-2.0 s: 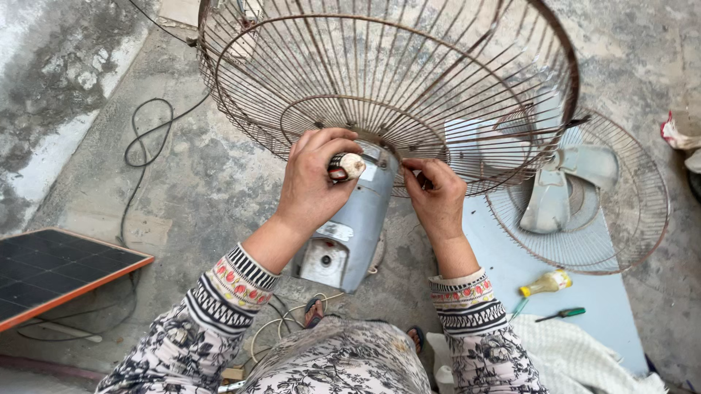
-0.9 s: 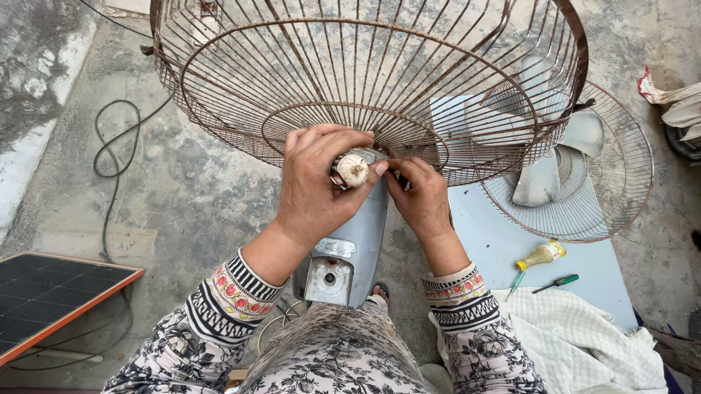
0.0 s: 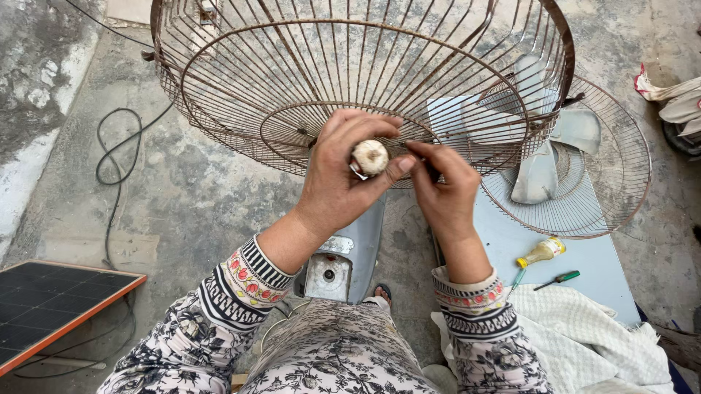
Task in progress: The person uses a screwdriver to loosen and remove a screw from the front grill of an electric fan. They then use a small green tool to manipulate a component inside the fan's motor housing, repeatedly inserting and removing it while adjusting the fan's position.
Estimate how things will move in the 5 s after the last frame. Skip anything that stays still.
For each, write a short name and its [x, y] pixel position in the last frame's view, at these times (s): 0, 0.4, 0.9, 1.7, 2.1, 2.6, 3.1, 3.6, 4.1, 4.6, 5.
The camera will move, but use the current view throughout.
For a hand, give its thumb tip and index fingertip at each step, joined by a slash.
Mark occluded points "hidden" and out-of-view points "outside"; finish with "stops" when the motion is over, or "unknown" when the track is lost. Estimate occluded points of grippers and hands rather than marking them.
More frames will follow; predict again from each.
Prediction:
red, white and black flag-pattern screwdriver: [367, 160] [402, 162] [418, 162] [424, 166] [425, 166] [422, 167] [430, 159] [430, 170] stops
left hand: [414, 164]/[397, 134] [413, 173]/[416, 144] [353, 167]/[368, 162] [350, 171]/[357, 169] [350, 171]/[358, 170] [353, 172]/[359, 168] [359, 173]/[359, 169] [369, 169]/[367, 158] [365, 170]/[363, 159] [366, 169]/[362, 161] [365, 173]/[359, 167]
right hand: [413, 155]/[411, 142] [384, 175]/[400, 133] [427, 165]/[442, 135] [437, 164]/[449, 140] [439, 164]/[451, 140] [431, 170]/[447, 142] [439, 147]/[463, 134] [444, 171]/[462, 149] [447, 171]/[464, 149] stops

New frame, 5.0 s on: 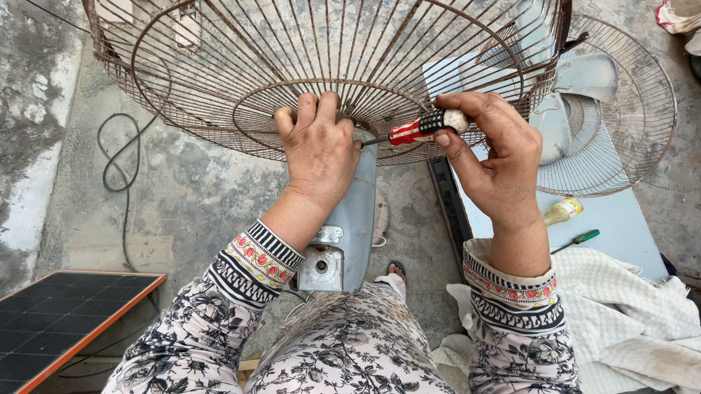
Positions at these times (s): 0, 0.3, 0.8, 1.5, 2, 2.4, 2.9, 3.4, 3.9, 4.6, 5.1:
red, white and black flag-pattern screwdriver: [416, 130] [416, 131] [418, 130] [408, 126] [414, 124] [417, 127] [428, 129] [427, 134] [407, 126] [426, 136] [408, 144]
left hand: [350, 146]/[342, 140] [355, 148]/[343, 139] [356, 146]/[345, 140] [355, 146]/[345, 141] [354, 147]/[346, 141] [357, 147]/[347, 140] [355, 148]/[347, 140] [354, 146]/[347, 142] [352, 147]/[348, 142] [351, 153]/[363, 143] [375, 162]/[387, 123]
right hand: [436, 132]/[444, 103] [436, 133]/[442, 102] [439, 133]/[442, 102] [410, 114]/[432, 90] [420, 129]/[438, 97] [419, 131]/[442, 101] [440, 129]/[455, 108] [441, 138]/[450, 112] [408, 130]/[432, 98] [431, 131]/[455, 112] [390, 154]/[418, 122]

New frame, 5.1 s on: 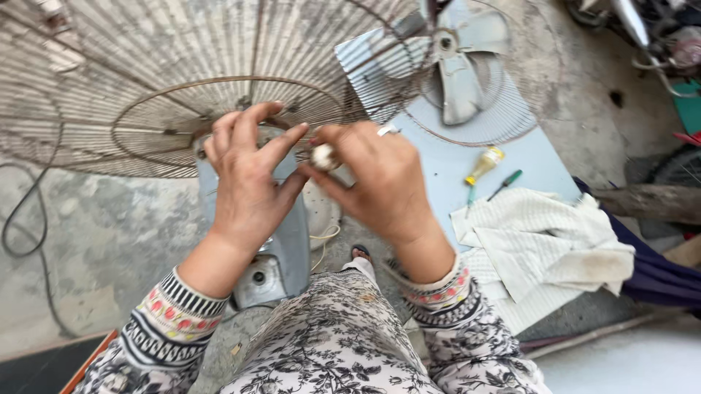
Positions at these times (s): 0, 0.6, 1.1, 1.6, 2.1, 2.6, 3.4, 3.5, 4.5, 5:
red, white and black flag-pattern screwdriver: [323, 155] [476, 136] [546, 124] [489, 175] [489, 162] [490, 149] [582, 226] stops
small translucent green tester screwdriver: [471, 197] [471, 197] [471, 197] [471, 197] [471, 197] [442, 172] [425, 160] [432, 164] [409, 120] [407, 125]
left hand: [302, 174]/[304, 132] [348, 186]/[357, 158] [485, 174]/[485, 163] [452, 172]/[455, 169] [450, 165]/[454, 158] [433, 167]/[435, 161] [449, 165]/[441, 153] [456, 173]/[449, 160] [360, 148]/[361, 132] [355, 151]/[356, 136]
right hand: [309, 167]/[327, 131] [353, 185]/[379, 145] [494, 157]/[510, 150] [479, 182]/[488, 190] [457, 168]/[467, 167] [448, 168]/[452, 167] [443, 165]/[443, 156] [449, 171]/[450, 161] [427, 117]/[441, 97] [429, 120]/[441, 98]

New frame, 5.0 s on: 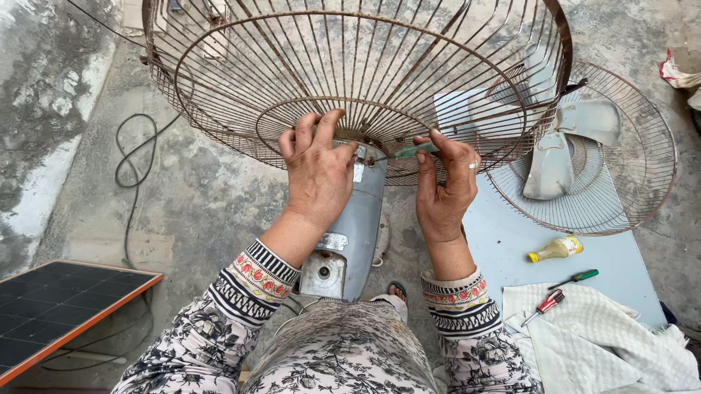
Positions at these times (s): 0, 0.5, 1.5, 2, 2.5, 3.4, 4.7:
right hand: [421, 150]/[433, 131] [420, 149]/[432, 131] [418, 149]/[430, 131] [423, 150]/[437, 136] [426, 154]/[442, 139] [421, 152]/[441, 141] [406, 137]/[429, 135]

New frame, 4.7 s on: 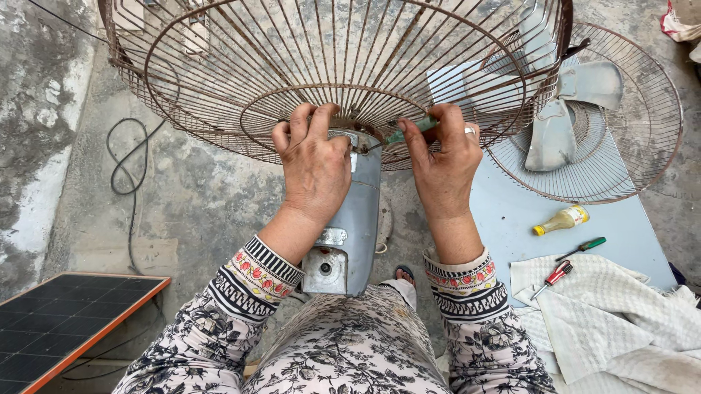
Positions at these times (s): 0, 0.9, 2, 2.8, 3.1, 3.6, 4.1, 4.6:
left hand: [343, 151]/[343, 150] [342, 149]/[342, 146] [389, 152]/[392, 134] [384, 147]/[385, 132] [386, 149]/[385, 131] [385, 149]/[385, 129] [380, 147]/[381, 131] [380, 147]/[379, 132]
right hand: [402, 122]/[427, 117] [387, 131]/[418, 130] [392, 138]/[409, 123] [397, 134]/[418, 117] [395, 127]/[409, 111] [393, 127]/[410, 113] [390, 132]/[408, 120] [393, 127]/[409, 113]

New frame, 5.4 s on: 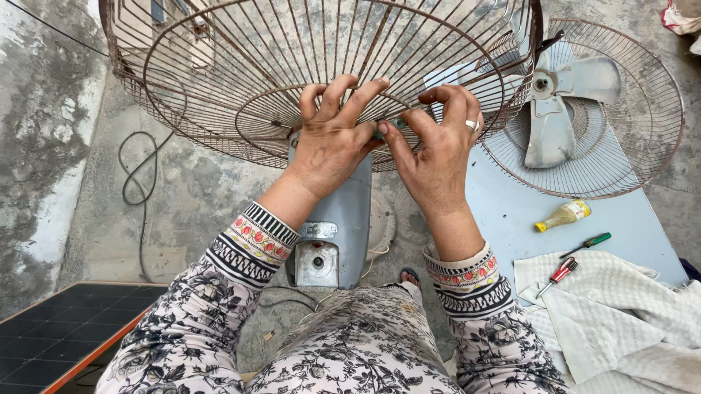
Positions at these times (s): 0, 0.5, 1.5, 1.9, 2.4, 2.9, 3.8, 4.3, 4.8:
left hand: [381, 143]/[371, 132] [380, 132]/[369, 128] [380, 140]/[372, 131] [380, 136]/[372, 126] [374, 129]/[365, 124] [383, 132]/[368, 126] [380, 132]/[368, 127] [371, 132]/[378, 123] [381, 137]/[378, 121]
right hand: [382, 129]/[402, 123] [380, 126]/[391, 112] [384, 120]/[407, 121] [385, 126]/[403, 112] [395, 127]/[409, 113] [389, 122]/[413, 114] [400, 125]/[416, 110] [393, 121]/[420, 122] [385, 117]/[405, 115]

